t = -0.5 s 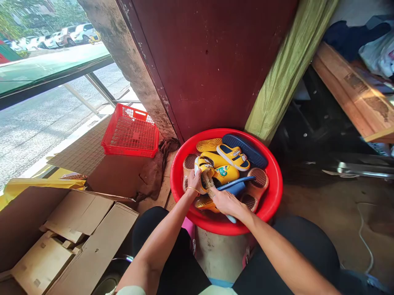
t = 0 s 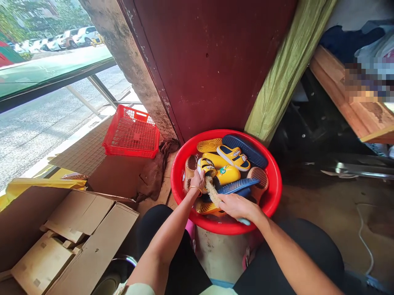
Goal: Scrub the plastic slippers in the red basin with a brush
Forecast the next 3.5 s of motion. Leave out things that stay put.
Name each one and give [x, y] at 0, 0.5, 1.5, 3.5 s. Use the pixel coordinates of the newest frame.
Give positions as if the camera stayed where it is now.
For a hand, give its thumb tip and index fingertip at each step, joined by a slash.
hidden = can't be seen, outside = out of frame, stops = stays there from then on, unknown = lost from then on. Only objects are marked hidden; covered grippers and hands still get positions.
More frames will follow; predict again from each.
scrub brush with blue handle: [217, 197] [227, 181] [219, 170] [231, 172]
yellow and blue strap sandal: [206, 170] [207, 171] [209, 170] [213, 176]
left hand: [202, 171]/[201, 171] [208, 173]/[204, 168] [205, 178]/[202, 163] [201, 179]/[190, 167]
right hand: [221, 204]/[217, 204] [231, 188]/[226, 180] [230, 183]/[226, 171] [239, 183]/[234, 171]

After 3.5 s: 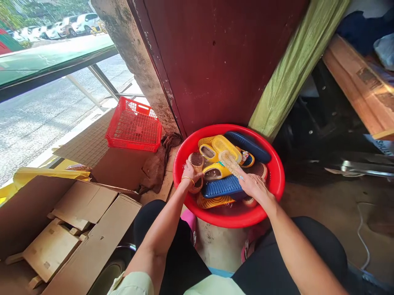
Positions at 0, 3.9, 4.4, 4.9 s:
scrub brush with blue handle: [234, 168] [221, 180] [222, 181] [255, 179]
beige slipper: [196, 170] hidden [210, 164] [206, 147]
right hand: [242, 179]/[237, 166] [234, 197]/[225, 185] [219, 184]/[213, 175] [250, 196]/[255, 178]

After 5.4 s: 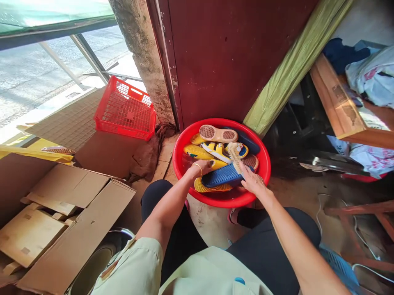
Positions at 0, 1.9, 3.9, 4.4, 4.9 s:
scrub brush with blue handle: [238, 161] [243, 140] [218, 178] [220, 176] [222, 173]
small yellow cartoon slipper: [212, 165] hidden [215, 172] [227, 156] [208, 160]
right hand: [244, 183]/[240, 162] [244, 155]/[245, 145] [226, 192]/[220, 180] unknown

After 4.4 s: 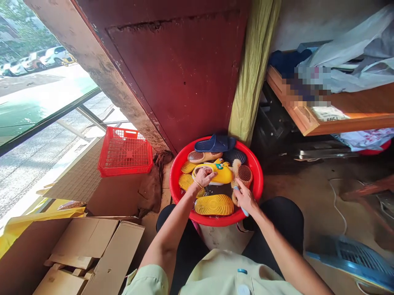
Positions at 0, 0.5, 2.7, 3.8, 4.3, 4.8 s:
scrub brush with blue handle: [216, 192] [217, 190] [208, 173] [220, 186] [209, 175] [218, 188]
small yellow cartoon slipper: [215, 173] [201, 180] [204, 180] [197, 183] [200, 183] [202, 184]
left hand: [218, 175]/[208, 180] [208, 187]/[202, 188] [211, 189]/[210, 192] [192, 175]/[194, 176] unknown

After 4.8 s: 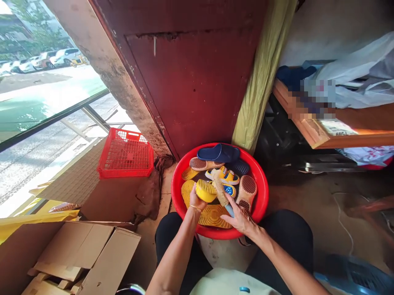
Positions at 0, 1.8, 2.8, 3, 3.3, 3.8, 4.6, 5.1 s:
scrub brush with blue handle: [223, 197] [227, 196] [217, 207] [217, 200] [217, 205] [242, 193] [248, 189] [255, 186]
small yellow cartoon slipper: [206, 191] hidden [208, 184] [208, 184] [206, 182] [206, 181] [223, 183] [234, 185]
right hand: [224, 213]/[224, 191] [233, 212]/[233, 200] [217, 210]/[215, 203] [212, 197]/[213, 190] [222, 213]/[216, 205] [248, 205]/[245, 193] [253, 198]/[251, 187] [257, 197]/[254, 186]

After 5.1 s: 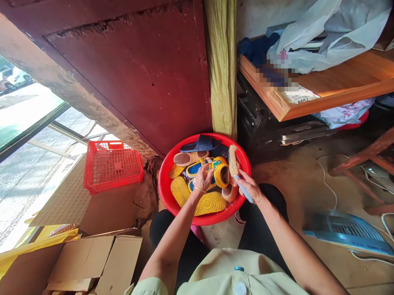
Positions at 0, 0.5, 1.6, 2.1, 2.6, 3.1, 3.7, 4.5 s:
scrub brush with blue handle: [236, 170] [230, 172] [212, 174] [198, 172] [207, 200] [203, 193] [203, 197] [208, 196]
small yellow slipper: [180, 191] [183, 187] [182, 175] [194, 180] [194, 177] stops
left hand: [212, 172]/[208, 167] [194, 186]/[179, 185] [178, 170]/[181, 167] [194, 174]/[194, 169] [188, 173]/[193, 172] [189, 173]/[190, 167] [186, 174]/[187, 169] [186, 173]/[189, 171]
right hand: [237, 180]/[236, 169] [233, 184]/[232, 172] [217, 192]/[214, 180] [199, 181]/[199, 172] [210, 206]/[206, 199] [202, 194]/[202, 189] [205, 198]/[201, 195] [213, 200]/[206, 196]

